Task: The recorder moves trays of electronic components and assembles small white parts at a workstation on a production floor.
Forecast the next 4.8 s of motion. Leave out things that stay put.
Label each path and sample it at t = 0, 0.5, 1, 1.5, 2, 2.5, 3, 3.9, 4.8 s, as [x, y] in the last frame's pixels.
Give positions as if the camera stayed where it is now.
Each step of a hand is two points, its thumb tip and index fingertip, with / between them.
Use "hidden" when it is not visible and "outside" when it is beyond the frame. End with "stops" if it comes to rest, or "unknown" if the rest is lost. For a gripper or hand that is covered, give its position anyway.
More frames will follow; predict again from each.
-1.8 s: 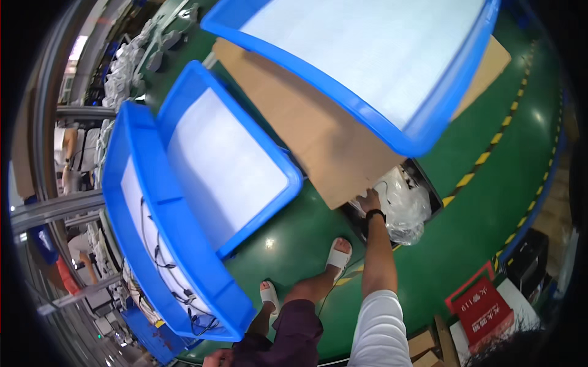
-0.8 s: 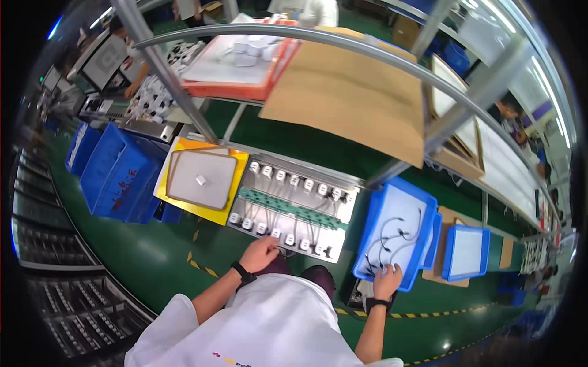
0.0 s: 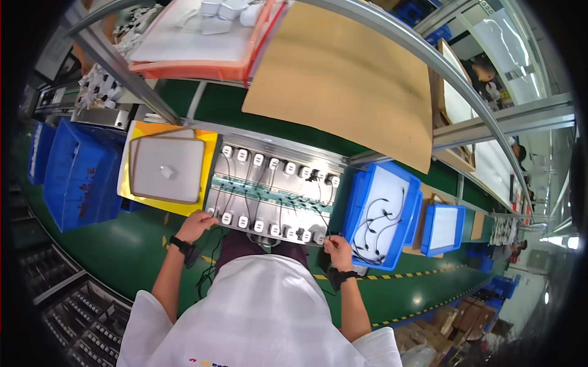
left hand: [214, 222]/[213, 224] [212, 210]/[210, 208] [210, 214]/[207, 213] [210, 215]/[208, 212] [223, 224]/[220, 216] [228, 218]/[224, 212] stops
right hand: [323, 244]/[323, 246] [326, 239]/[329, 239] [322, 239]/[324, 239] [326, 239]/[328, 240] [323, 238]/[325, 238] [326, 239]/[329, 241] [326, 237]/[327, 236] [324, 237]/[328, 242] [325, 240]/[329, 236]

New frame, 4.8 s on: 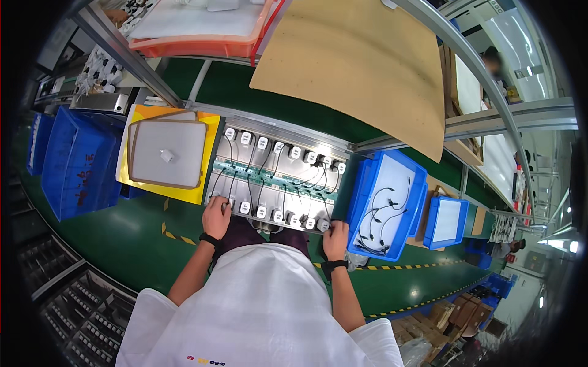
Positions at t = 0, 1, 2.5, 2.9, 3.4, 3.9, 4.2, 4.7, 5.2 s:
white USB charger: [323, 225] [320, 237] [188, 172] [186, 165] [168, 158] [227, 200] [191, 173] [179, 165] [175, 168]
white USB charger: [166, 155] [166, 155] [166, 155] [166, 155] [173, 149] [242, 200] [282, 222] [328, 229] [320, 225]
left hand: [229, 206]/[227, 202] [287, 238]/[297, 212] [201, 177]/[193, 167] [198, 172]/[189, 161] [181, 154]/[172, 146] [247, 207]/[241, 186] [204, 174]/[193, 167] [183, 168]/[172, 157] [275, 220]/[276, 209]
right hand: [329, 228]/[333, 223] [312, 240]/[321, 228] [266, 233]/[265, 225] [274, 236]/[272, 229] [270, 243]/[269, 236] [261, 219]/[260, 202] [276, 223]/[277, 208] [326, 234]/[326, 221] [323, 220]/[327, 225]

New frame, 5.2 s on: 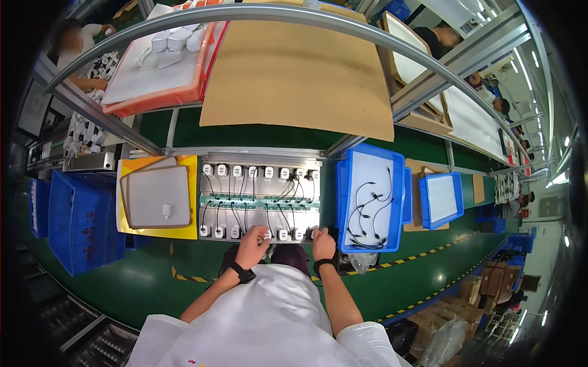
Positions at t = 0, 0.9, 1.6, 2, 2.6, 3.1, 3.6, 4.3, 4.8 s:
left hand: [266, 239]/[264, 229] [290, 238]/[289, 241] [284, 235]/[282, 233] [283, 236]/[282, 234] [283, 237]/[283, 235] [282, 236]/[284, 235] [272, 230]/[269, 225] [269, 233]/[267, 231] [270, 236]/[268, 232]
right hand: [315, 230]/[320, 233] [305, 227]/[304, 227] [316, 231]/[320, 231] [312, 233]/[316, 230] [300, 240]/[297, 233] [302, 235]/[303, 234] [305, 234]/[306, 232] [303, 239]/[300, 237] [280, 231]/[278, 220]

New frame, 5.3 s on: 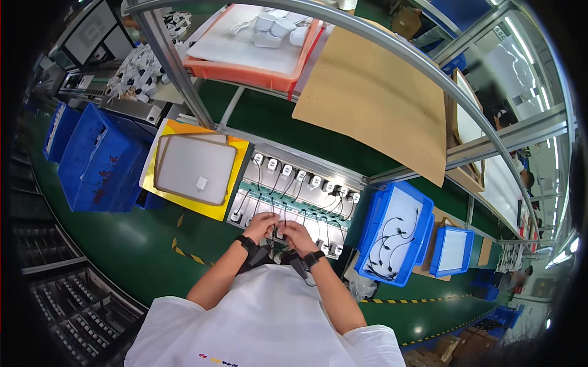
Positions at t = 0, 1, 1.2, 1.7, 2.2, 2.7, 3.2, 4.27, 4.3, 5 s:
left hand: [277, 218]/[278, 221] [263, 225]/[263, 222] [263, 226]/[265, 223] [265, 227]/[266, 226] [264, 231]/[264, 230] [247, 175]/[237, 165] [249, 153]/[247, 146] [252, 159]/[252, 160] [253, 159]/[252, 160] [281, 172]/[282, 165]
right hand: [282, 230]/[278, 226] [282, 234]/[281, 231] [282, 233]/[280, 230] [284, 234]/[282, 230] [282, 233]/[281, 227] [351, 196]/[355, 191] [358, 202]/[358, 199] [354, 203]/[353, 202] [355, 203]/[353, 202] [330, 203]/[333, 198]

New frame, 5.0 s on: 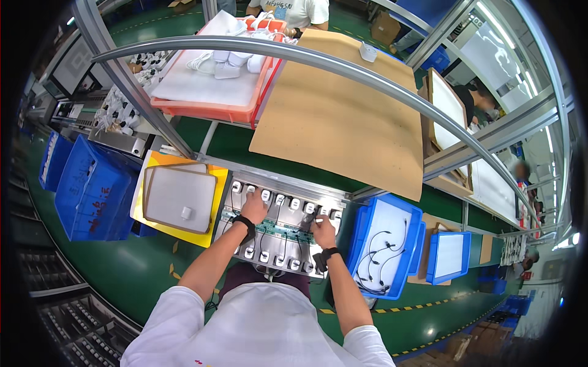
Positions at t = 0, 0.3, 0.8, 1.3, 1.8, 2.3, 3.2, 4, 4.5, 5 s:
left hand: [262, 197]/[262, 190] [256, 185]/[254, 178] [247, 191]/[248, 189] [248, 191]/[250, 192] [249, 191]/[250, 191] [271, 204]/[269, 196] [249, 195]/[249, 193] [264, 198]/[264, 195] [285, 196]/[284, 192] [281, 190]/[281, 185]
right hand: [314, 223]/[316, 218] [338, 214]/[341, 212] [326, 214]/[327, 215] [324, 214]/[325, 215] [319, 218]/[324, 212] [330, 205]/[333, 201] [310, 213]/[313, 209] [309, 213]/[314, 211] [303, 208]/[306, 207] [296, 207]/[296, 207]

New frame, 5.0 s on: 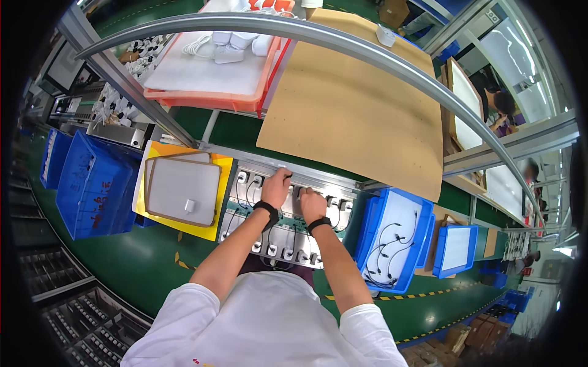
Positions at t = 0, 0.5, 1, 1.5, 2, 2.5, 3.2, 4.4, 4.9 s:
metal charger test tray: [288, 220] [288, 220] [288, 220] [292, 213] [246, 241] [193, 272] [119, 298] [114, 316] [120, 318]
left hand: [289, 179]/[288, 173] [286, 187]/[285, 187] [299, 185]/[300, 187] [244, 246]/[241, 238] [231, 332]/[229, 330] [192, 316]/[191, 309] [142, 336]/[143, 327] [132, 328]/[137, 326] [132, 332]/[137, 329]
right hand: [305, 196]/[304, 196] [304, 225]/[310, 212] [288, 270]/[289, 261] [276, 266]/[281, 255] [305, 204]/[312, 188] [203, 293]/[211, 278] [123, 306]/[119, 299] [105, 314]/[102, 313] [111, 312]/[109, 312]

